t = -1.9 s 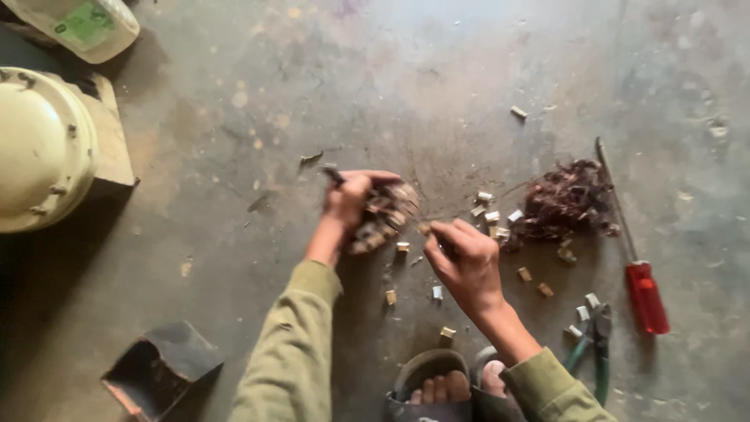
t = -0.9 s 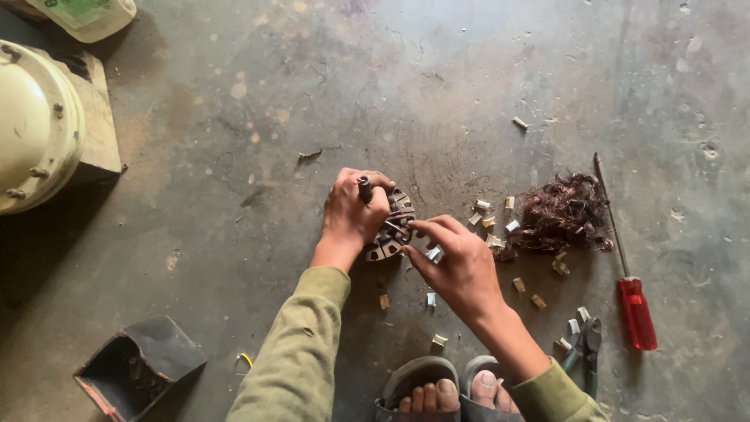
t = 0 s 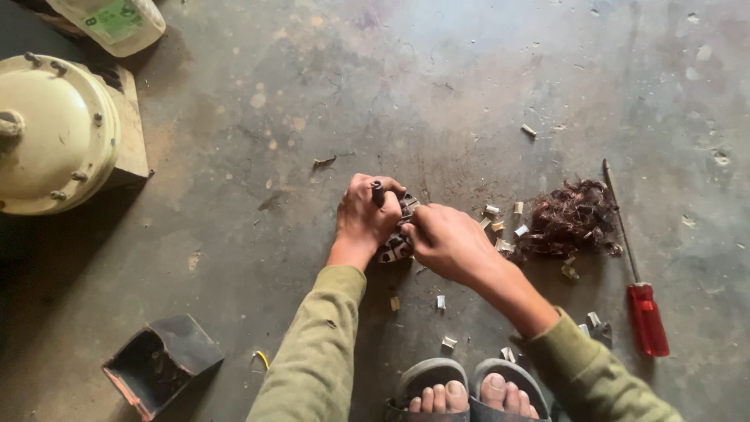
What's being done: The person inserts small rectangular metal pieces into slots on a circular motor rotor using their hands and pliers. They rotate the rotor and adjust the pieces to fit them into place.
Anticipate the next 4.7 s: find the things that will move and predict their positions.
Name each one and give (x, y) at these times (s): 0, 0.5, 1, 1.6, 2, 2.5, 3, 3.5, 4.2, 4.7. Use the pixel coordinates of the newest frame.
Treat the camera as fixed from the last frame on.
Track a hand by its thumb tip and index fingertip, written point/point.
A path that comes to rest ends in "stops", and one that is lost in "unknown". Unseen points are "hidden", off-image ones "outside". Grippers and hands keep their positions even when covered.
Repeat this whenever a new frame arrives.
round slotted motor rotor with shaft: (387, 225) (387, 227) (386, 229) (387, 227) (389, 227) (391, 226) (393, 225) (393, 226) (386, 224) (383, 203)
left hand: (387, 195)/(400, 192) (386, 195)/(400, 192) (385, 197)/(398, 193) (388, 195)/(402, 192) (388, 194)/(402, 190) (389, 193)/(403, 190) (396, 192)/(405, 191) (403, 196)/(404, 189) (383, 192)/(401, 186) (372, 161)/(394, 167)
right hand: (405, 229)/(421, 229) (420, 216)/(427, 198) (422, 197)/(409, 186) (437, 209)/(439, 201) (461, 199)/(459, 197) (420, 246)/(419, 237) (423, 239)/(430, 235) (429, 243)/(426, 237) (418, 249)/(415, 234) (418, 225)/(413, 222)

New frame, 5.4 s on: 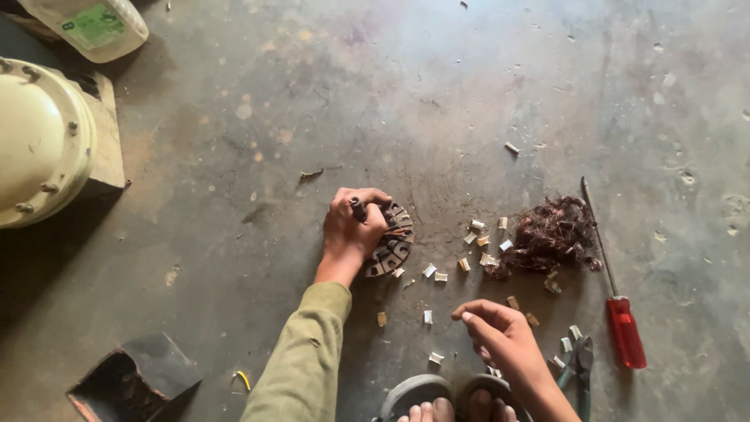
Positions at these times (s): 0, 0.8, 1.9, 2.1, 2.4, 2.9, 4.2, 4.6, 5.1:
left hand: (371, 206)/(386, 201) (378, 201)/(392, 197) (351, 262)/(309, 210) (305, 384)/(284, 353) outside/(305, 413) outside/(382, 414) (376, 206)/(359, 168) (375, 205)/(361, 176) (374, 203)/(365, 181)
right hand: (466, 319)/(456, 318) (462, 332)/(448, 332) (554, 383)/(545, 378) (597, 406)/(625, 389) (564, 391)/(612, 389) (556, 409)/(589, 412) (413, 232)/(401, 223) (418, 238)/(408, 227) (429, 234)/(406, 217)

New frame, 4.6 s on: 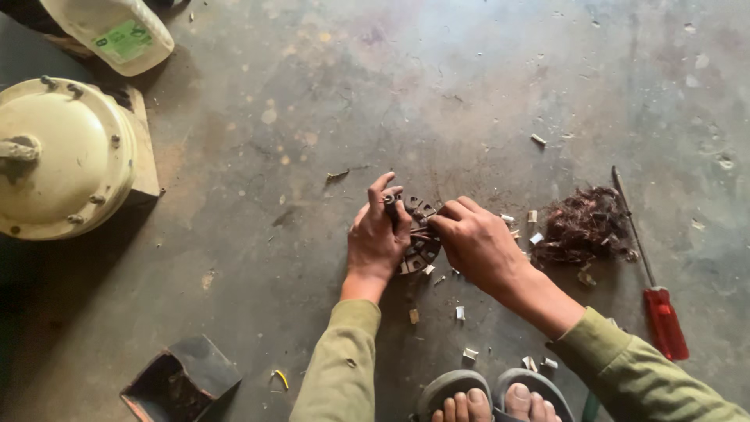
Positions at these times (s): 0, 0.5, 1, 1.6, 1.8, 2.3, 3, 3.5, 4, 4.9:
round slotted motor rotor with shaft: (403, 236) (402, 235) (400, 235) (396, 232) (398, 237) (392, 226) (405, 246) (398, 250) (398, 244) (404, 246)
green-handled cutting pliers: (589, 407) (589, 407) (589, 407) (589, 407) (589, 407) (589, 407) (589, 407) (589, 407) (589, 407) (604, 366)
left hand: (400, 203)/(386, 175) (399, 201)/(390, 179) (397, 201)/(388, 181) (398, 202)/(389, 197) (406, 211)/(395, 202) (411, 215)/(405, 204) (412, 240)/(404, 247) (395, 254)/(389, 233) (394, 242)/(393, 224) (407, 247)/(410, 227)
right hand: (446, 235)/(434, 223) (457, 230)/(432, 214) (452, 228)/(433, 221) (488, 227)/(457, 201) (521, 268)/(492, 246) (529, 295)/(503, 276) (525, 292)/(500, 277) (588, 375)/(591, 368) (586, 403)/(628, 408) outside/(582, 412)

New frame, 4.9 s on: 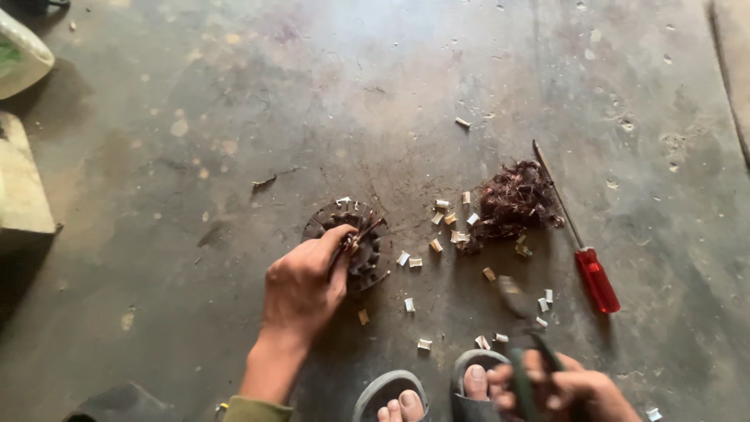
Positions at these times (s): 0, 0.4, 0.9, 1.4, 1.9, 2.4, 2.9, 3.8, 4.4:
green-handled cutting pliers: (525, 334) (389, 258) (392, 269) (398, 279) (397, 296) (368, 284) (380, 273) (400, 279) (388, 287)
left hand: (347, 247)/(348, 226) (342, 261)/(345, 230) (348, 273)/(357, 242) (361, 292)/(371, 261) (349, 291)/(364, 262) (326, 287)/(333, 253) (343, 253)/(346, 234) (362, 247)/(366, 204) (347, 256)/(345, 200)
right hand: (560, 397)/(539, 378) (436, 315)/(379, 309) (413, 291)/(380, 313) (415, 298)/(392, 308) (388, 328)/(377, 326) (366, 332)/(378, 315) (362, 317)/(398, 304) (395, 325)/(376, 331) (374, 338)/(398, 298)

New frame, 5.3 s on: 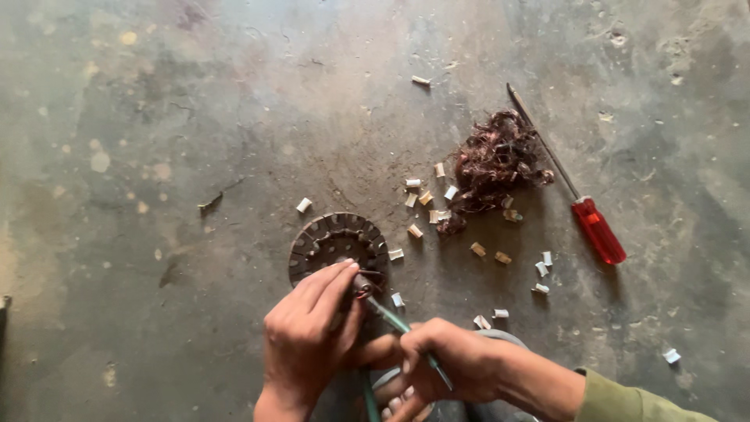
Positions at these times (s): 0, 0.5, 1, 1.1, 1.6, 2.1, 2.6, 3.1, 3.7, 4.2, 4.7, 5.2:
round slotted motor rotor with shaft: (339, 258) (329, 262) (330, 263) (329, 264) (334, 258) (333, 258) (336, 259) (338, 258) (347, 253) (342, 249) (344, 244) (242, 234)
green-handled cutting pliers: (381, 319) (391, 318) (370, 304) (369, 303) (377, 288) (376, 291) (378, 290) (380, 277) (382, 294) (404, 308) (382, 266) (464, 264)
left hand: (358, 297)/(350, 264) (306, 296)/(308, 274) (317, 294)/(318, 274) (319, 295)/(320, 273) (329, 270)/(328, 249) (326, 266)/(327, 248) (342, 268)/(340, 249) (340, 251)/(338, 241) (350, 232)/(347, 221) (386, 217)/(396, 206) (346, 170)/(346, 164) (198, 234)/(200, 210)
right hand: (416, 365)/(357, 372) (442, 356)/(384, 381) (407, 321)/(376, 361) (406, 321)/(384, 366) (411, 307)/(402, 329) (408, 295)/(383, 340) (420, 289)/(390, 335) (409, 274)/(395, 319) (397, 316)/(404, 324) (417, 330)/(429, 292) (404, 300)/(425, 282) (475, 302)/(487, 275)

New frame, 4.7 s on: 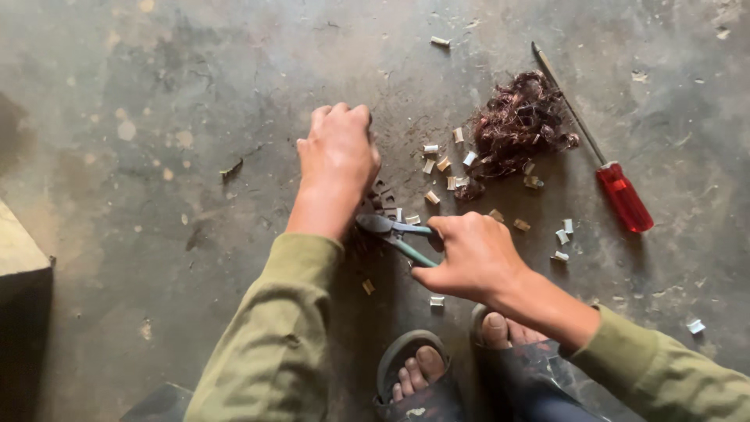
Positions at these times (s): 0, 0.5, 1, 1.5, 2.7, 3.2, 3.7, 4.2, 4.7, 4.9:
round slotted motor rotor with shaft: (361, 213) (262, 205) (301, 233) (372, 174) (374, 180) (377, 183) (375, 182) (372, 176) (381, 183) (380, 175)
green-handled cutting pliers: (398, 234) (482, 233) (473, 246) (488, 244) (437, 193) (440, 180) (433, 173) (433, 190) (421, 178) (423, 182)
left hand: (363, 139)/(363, 133) (220, 204)/(222, 182) (300, 252)/(285, 235) (371, 164)/(356, 179) (386, 201)/(369, 157) (394, 207)/(377, 164) (389, 201)/(375, 165) (378, 186)/(368, 155) (360, 125)/(360, 90) (382, 112)/(399, 111)
right hand: (421, 268)/(442, 251) (492, 270)/(505, 244) (483, 279)/(472, 257) (513, 278)/(486, 261) (472, 200)/(468, 212) (438, 206)/(457, 207) (447, 202)/(468, 196) (469, 203)/(474, 172) (440, 203)/(456, 178) (432, 207)/(457, 207)

